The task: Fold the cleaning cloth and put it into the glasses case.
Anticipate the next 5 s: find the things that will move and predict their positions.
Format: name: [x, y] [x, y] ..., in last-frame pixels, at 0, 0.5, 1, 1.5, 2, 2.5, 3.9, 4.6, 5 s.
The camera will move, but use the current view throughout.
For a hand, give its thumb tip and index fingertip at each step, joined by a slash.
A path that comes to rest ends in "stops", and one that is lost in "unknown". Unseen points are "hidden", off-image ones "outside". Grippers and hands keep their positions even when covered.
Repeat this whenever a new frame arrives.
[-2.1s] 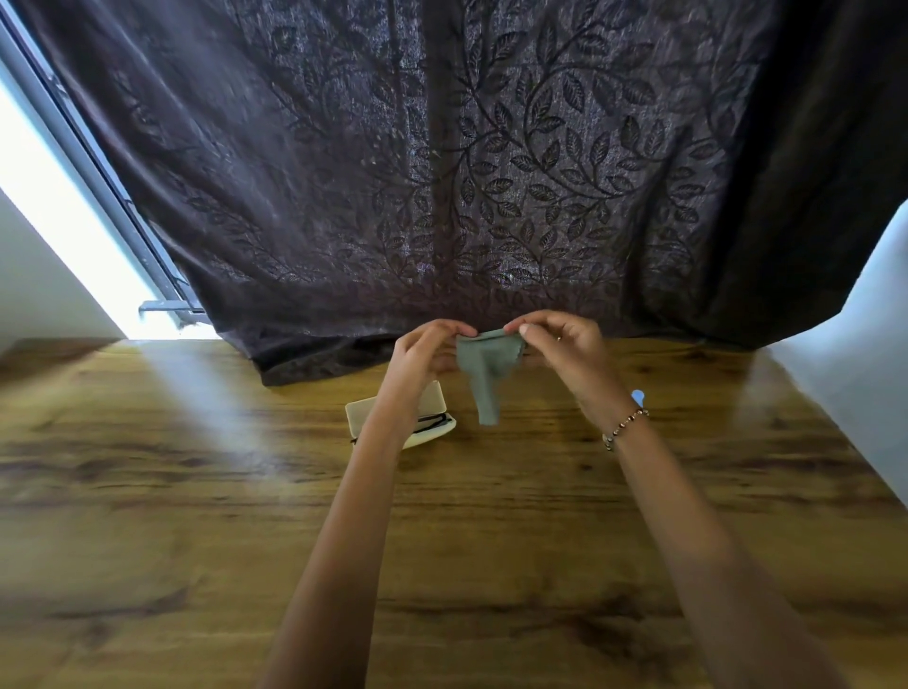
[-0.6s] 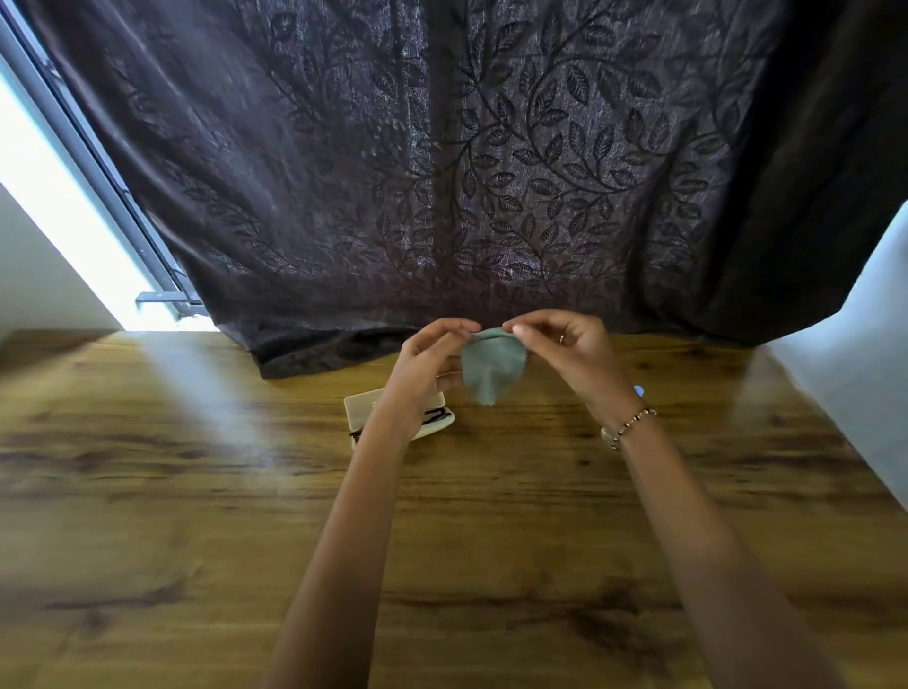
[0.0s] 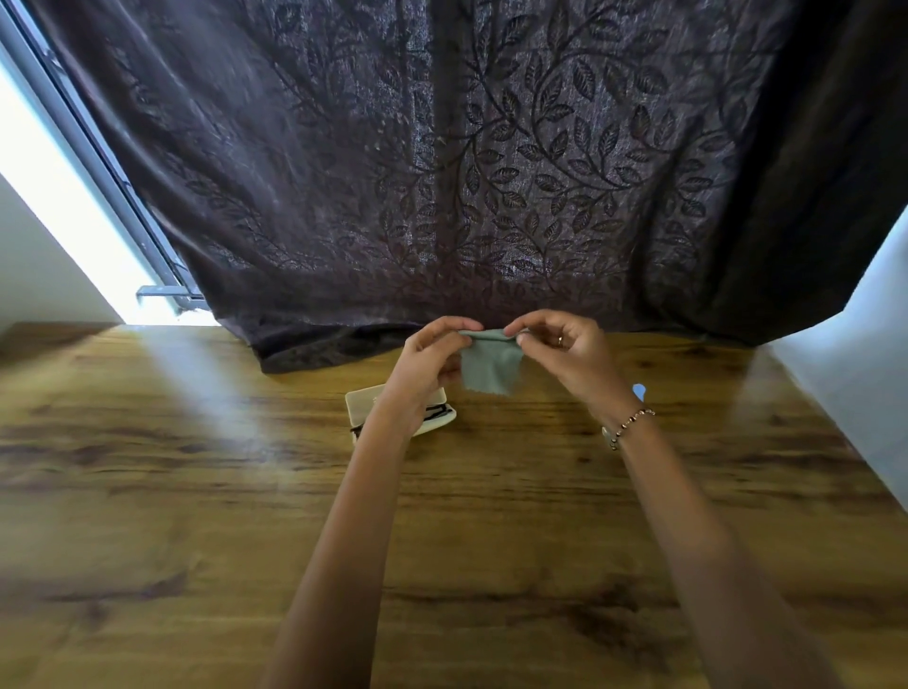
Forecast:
grey-green cleaning cloth: [491, 358] [491, 348] [486, 352] [485, 352] [484, 346] [470, 353] [414, 434] [405, 430] [419, 431]
left hand: [471, 334]/[483, 327] [479, 338]/[480, 328] [472, 339]/[473, 325] [463, 332]/[473, 334] [465, 353]/[471, 337] [457, 363]/[456, 335] [349, 402]/[348, 393] [350, 402]/[348, 392] [357, 405]/[353, 394]
right hand: [516, 336]/[507, 333] [511, 341]/[510, 327] [503, 346]/[503, 326] [504, 332]/[503, 336] [501, 348]/[492, 337] [483, 354]/[479, 339] [426, 428]/[425, 424] [414, 427]/[423, 411] [456, 376]/[459, 375]

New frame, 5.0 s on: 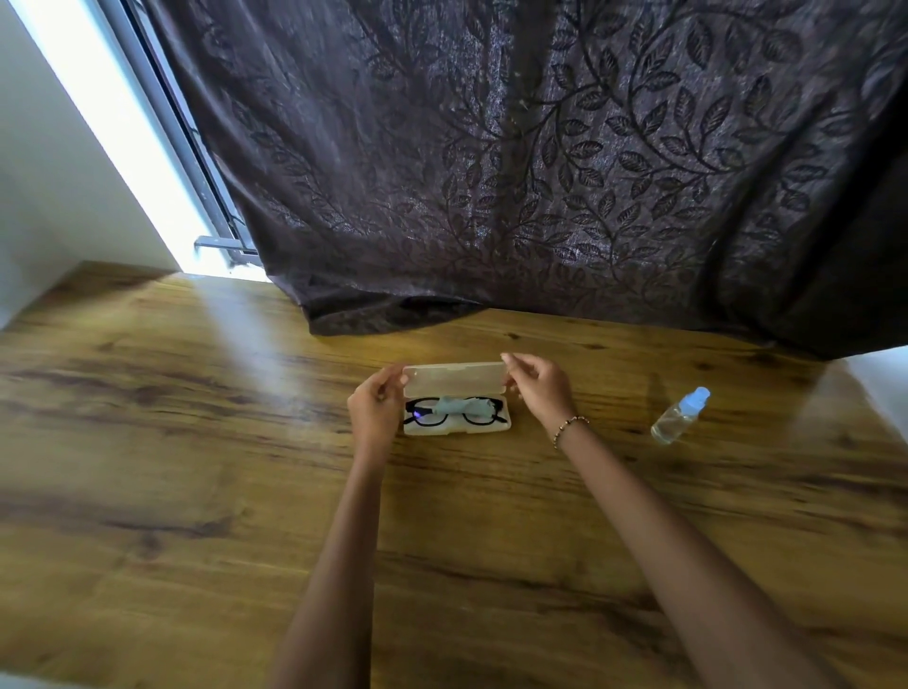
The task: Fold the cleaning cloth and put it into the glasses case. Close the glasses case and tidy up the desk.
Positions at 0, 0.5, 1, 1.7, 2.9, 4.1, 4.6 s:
translucent plastic glasses case: [455, 399] [462, 407] [467, 411] [490, 408] [504, 386] [516, 374] [540, 330]
left hand: [403, 376]/[400, 364] [411, 384]/[418, 369] [417, 403]/[422, 389] [466, 418]/[454, 380] [480, 382]/[467, 381] [485, 363]/[461, 372] [522, 349]/[523, 303]
right hand: [506, 357]/[507, 357] [515, 390]/[513, 381] [512, 411]/[514, 397] [510, 423]/[517, 382] [523, 385]/[534, 374] [515, 401]/[535, 340] [547, 350]/[555, 309]

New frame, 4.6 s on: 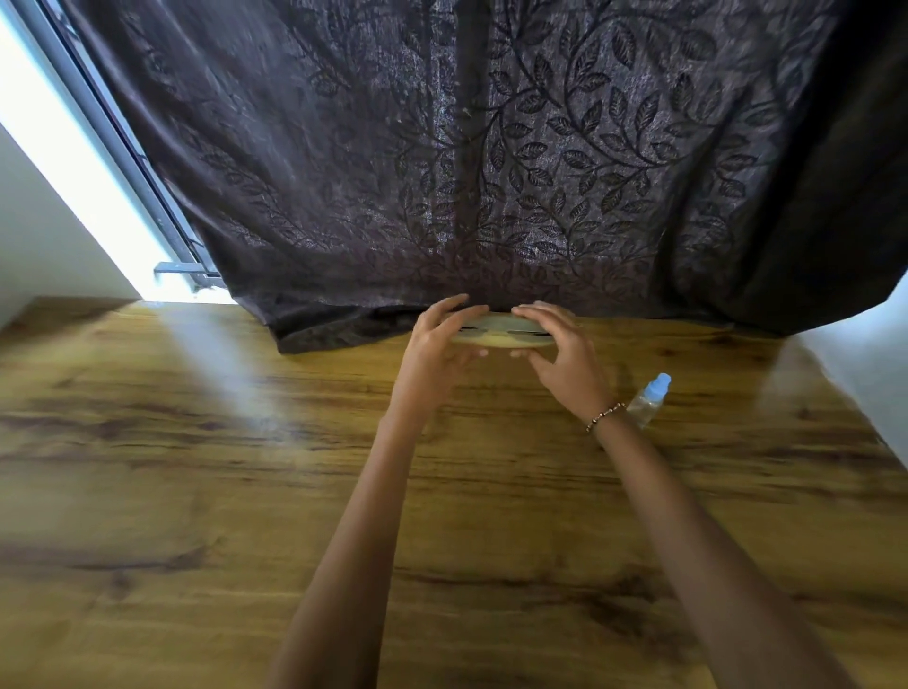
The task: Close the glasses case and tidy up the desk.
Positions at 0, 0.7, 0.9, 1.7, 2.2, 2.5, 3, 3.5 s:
translucent plastic glasses case: [501, 331] [507, 327] [511, 343] [509, 398] stops
small spray bottle with blue cap: [647, 402] [647, 402] [647, 402] [647, 402] [647, 402] [647, 402] [648, 402] [628, 395]
left hand: [487, 351]/[484, 305] [469, 324]/[446, 312] [474, 347]/[460, 335] [473, 416]/[463, 374] [477, 422]/[454, 370] [500, 404]/[474, 353] [481, 426]/[474, 372] [477, 426]/[468, 379]
right hand: [511, 350]/[516, 309] [523, 350]/[526, 309] [523, 363]/[524, 323] [524, 421]/[521, 379] [523, 428]/[525, 380] [541, 405]/[546, 366] [628, 413]/[665, 373] [607, 409]/[618, 398]

